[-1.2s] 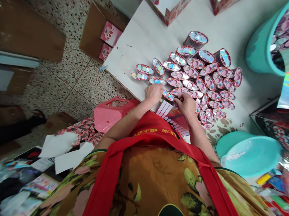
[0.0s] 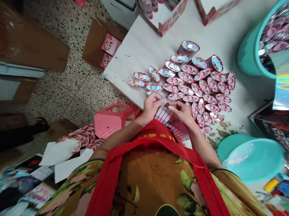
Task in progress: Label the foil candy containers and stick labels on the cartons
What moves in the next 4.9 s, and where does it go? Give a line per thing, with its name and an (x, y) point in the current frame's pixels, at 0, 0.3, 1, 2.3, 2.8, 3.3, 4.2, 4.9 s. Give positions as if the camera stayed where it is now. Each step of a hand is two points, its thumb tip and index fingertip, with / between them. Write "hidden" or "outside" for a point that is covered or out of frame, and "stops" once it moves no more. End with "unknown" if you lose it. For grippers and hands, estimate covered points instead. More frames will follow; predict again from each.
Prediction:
holographic label sheet: (174, 122) (174, 122) (174, 122) (174, 122) (174, 122) (177, 124) (180, 124) (179, 125)
holographic label strip: (166, 104) (168, 93) (171, 88) stops
holographic label strip: hidden hidden hidden (175, 89) (175, 80) stops
holographic label strip: hidden hidden hidden hidden hidden (180, 119) (175, 96) (176, 96)
left hand: (164, 99)/(159, 100) (165, 89)/(162, 91) (164, 83)/(161, 83) (168, 87)/(166, 89) (168, 75)/(165, 76) (175, 121)/(178, 119) (169, 96)/(169, 99) (180, 118)/(182, 117)
right hand: (170, 105)/(170, 106) (173, 96)/(175, 99) (180, 89)/(182, 88) (180, 92)/(183, 96) (186, 82)/(188, 83) (182, 118)/(181, 121) (182, 97)/(183, 100) (185, 122)/(184, 124)

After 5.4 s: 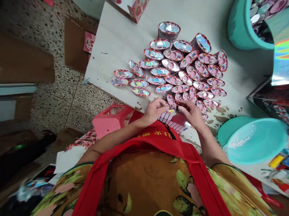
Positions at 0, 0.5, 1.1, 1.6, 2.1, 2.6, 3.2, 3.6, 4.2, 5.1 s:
holographic label sheet: (173, 120) (173, 120) (174, 119) (172, 117) (171, 116) (171, 116) (171, 118) (172, 118) (171, 114) (172, 118)
holographic label strip: (172, 110) (174, 84) (173, 80) stops
holographic label strip: hidden hidden (180, 113) (178, 114) (174, 83) (171, 67) stops
holographic label strip: hidden hidden hidden hidden hidden hidden (185, 116) (183, 112) (174, 56) (173, 55)
left hand: (168, 108)/(166, 109) (166, 81)/(165, 84) (176, 105)/(175, 104) (173, 117)/(171, 118) (169, 78)/(166, 81) (165, 58)/(161, 55) (179, 117)/(182, 115) (179, 111)/(176, 112) (165, 56)/(165, 58) (181, 120)/(185, 117)
right hand: (178, 107)/(176, 104) (179, 87)/(182, 90) (182, 114)/(183, 114) (183, 112)/(183, 114) (178, 85)/(180, 90) unknown

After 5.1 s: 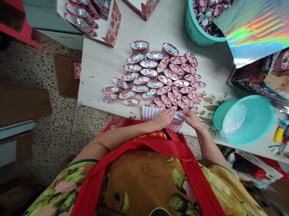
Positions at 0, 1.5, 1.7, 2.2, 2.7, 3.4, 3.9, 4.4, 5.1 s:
holographic label strip: (178, 115) (194, 58) (192, 61) (192, 58) stops
holographic label strip: hidden hidden hidden (181, 113) (181, 115) (187, 67) (179, 62) stops
left hand: (172, 117)/(175, 114) (187, 51)/(187, 55) (188, 52)/(188, 51) (178, 112)/(177, 112) (178, 119)/(176, 119) (177, 65)/(177, 67) (171, 57)/(170, 57) (180, 116)/(180, 114) (181, 123)/(180, 124)
right hand: (177, 115)/(177, 117) (199, 63)/(198, 67) (196, 64)/(198, 68) (183, 114)/(181, 115) (184, 108)/(182, 111) (191, 71)/(191, 75) (187, 58)/(189, 59) (183, 115)/(182, 119) (184, 110)/(184, 114)

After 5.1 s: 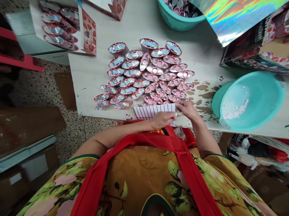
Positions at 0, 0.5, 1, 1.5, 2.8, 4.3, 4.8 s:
holographic label sheet: (155, 113) (159, 115) (159, 115) (159, 115) (147, 150) (166, 122) (162, 124)
holographic label strip: (176, 112) (169, 81) (173, 58) stops
left hand: (173, 117)/(173, 119) (165, 78)/(161, 80) (165, 57)/(165, 57) (155, 91)/(154, 89) (156, 147)/(157, 146) (158, 116)/(157, 115) (154, 116)/(156, 116)
right hand: (175, 103)/(176, 108) (173, 82)/(177, 88) (180, 62)/(183, 64) (182, 93)/(184, 90) (164, 154)/(166, 145) (168, 113)/(169, 115) (163, 114)/(163, 116)

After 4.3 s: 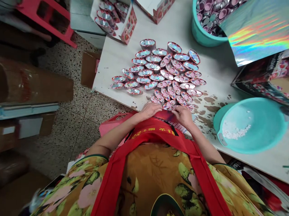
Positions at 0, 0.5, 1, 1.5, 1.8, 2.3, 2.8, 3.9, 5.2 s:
bunch of pink foil candy containers: (171, 96) (171, 96) (171, 96) (163, 97) (157, 95) (154, 94) stops
holographic label strip: hidden hidden hidden hidden hidden hidden (157, 107) (146, 99) (151, 97)
right hand: (172, 111)/(172, 113) (167, 110)/(167, 112) (178, 117)/(182, 117) unknown

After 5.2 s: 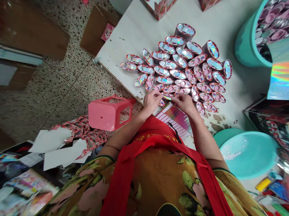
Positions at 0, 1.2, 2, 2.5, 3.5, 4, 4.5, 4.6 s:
holographic label strip: hidden (176, 108) (170, 95) (170, 89) (170, 89) (170, 89) hidden hidden
holographic label strip: hidden hidden hidden hidden (181, 111) (166, 112) (145, 97) (143, 95)
left hand: (161, 95)/(160, 96) (169, 113)/(173, 111) (164, 95)/(162, 96) (166, 85)/(160, 87) (176, 112)/(179, 111) (162, 110)/(160, 111) (140, 96)/(136, 98) (138, 94)/(135, 97)
right hand: (171, 98)/(174, 101) (179, 110)/(177, 111) (174, 96)/(176, 100) unknown

